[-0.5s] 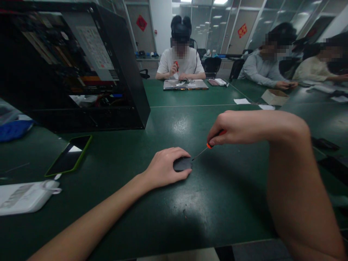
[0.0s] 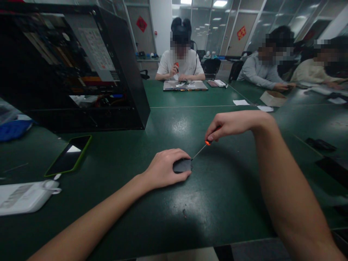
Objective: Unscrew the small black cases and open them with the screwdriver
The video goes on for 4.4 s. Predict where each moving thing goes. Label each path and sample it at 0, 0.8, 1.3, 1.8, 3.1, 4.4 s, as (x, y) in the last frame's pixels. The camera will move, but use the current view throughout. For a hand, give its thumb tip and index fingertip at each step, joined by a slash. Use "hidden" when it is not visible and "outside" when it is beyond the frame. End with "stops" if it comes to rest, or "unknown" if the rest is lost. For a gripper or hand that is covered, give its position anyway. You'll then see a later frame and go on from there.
orange and black screwdriver: (208, 143) (198, 155) (199, 159) (193, 158) (195, 160) (194, 149)
black case body with green circuit board: (183, 170) (182, 170) (182, 168) (179, 165) (178, 162) (176, 159)
flat black case lid: (182, 165) (181, 166) (179, 163) (176, 159) (175, 155) (165, 149)
left hand: (188, 173)/(191, 161) (189, 175)/(189, 162) (183, 171)/(184, 156) (177, 167)/(177, 155) (175, 165)/(174, 152) (163, 146)/(164, 147)
right hand: (210, 142)/(209, 146) (199, 158)/(197, 159) (196, 164)/(195, 164) (191, 164)/(190, 161) (193, 166)/(200, 164) (196, 151)/(196, 150)

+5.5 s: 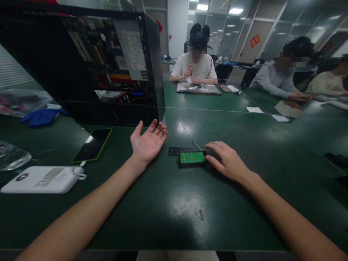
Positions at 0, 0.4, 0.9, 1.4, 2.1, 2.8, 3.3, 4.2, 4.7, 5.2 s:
black case body with green circuit board: (192, 159) (192, 159) (192, 159) (192, 159) (207, 147) (275, 150) (311, 152) (315, 158) stops
flat black case lid: (179, 151) (179, 151) (179, 151) (179, 151) (179, 151) (181, 151) (182, 151) (205, 167) (312, 130) (316, 151)
left hand: (143, 120)/(155, 121) (137, 117)/(156, 124) (130, 117)/(145, 145) (132, 118)/(150, 141) (169, 130)/(170, 133) (178, 147)/(179, 147) (178, 148)/(179, 148) (200, 165)/(203, 161) (194, 163)/(199, 154) (195, 165)/(198, 157)
right hand: (207, 156)/(204, 149) (199, 166)/(194, 151) (200, 165)/(194, 152) (199, 168)/(193, 154) (210, 153)/(208, 139) unknown

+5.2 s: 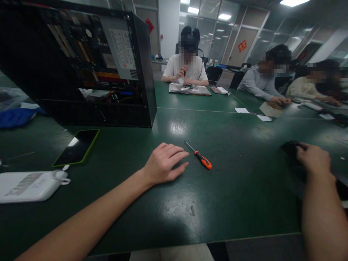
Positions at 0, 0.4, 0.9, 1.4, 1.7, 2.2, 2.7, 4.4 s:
left hand: (186, 163)/(189, 155) (186, 163)/(188, 157) (186, 163)/(185, 161) (184, 161)/(180, 163) (184, 162)/(179, 165) (184, 164)/(180, 166) (184, 164)/(180, 166) (181, 159)/(181, 159)
right hand: (296, 148)/(298, 145) (295, 148)/(296, 147) (286, 145)/(299, 144) (280, 144)/(298, 145) (280, 145)/(297, 147) (285, 147)/(299, 149) (294, 151)/(295, 152) unknown

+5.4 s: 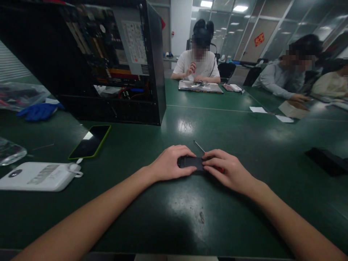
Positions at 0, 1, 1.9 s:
orange and black screwdriver: (204, 152) (215, 147) (231, 148)
right hand: (208, 169)/(202, 168) (220, 153)/(216, 148) (244, 146)/(247, 129)

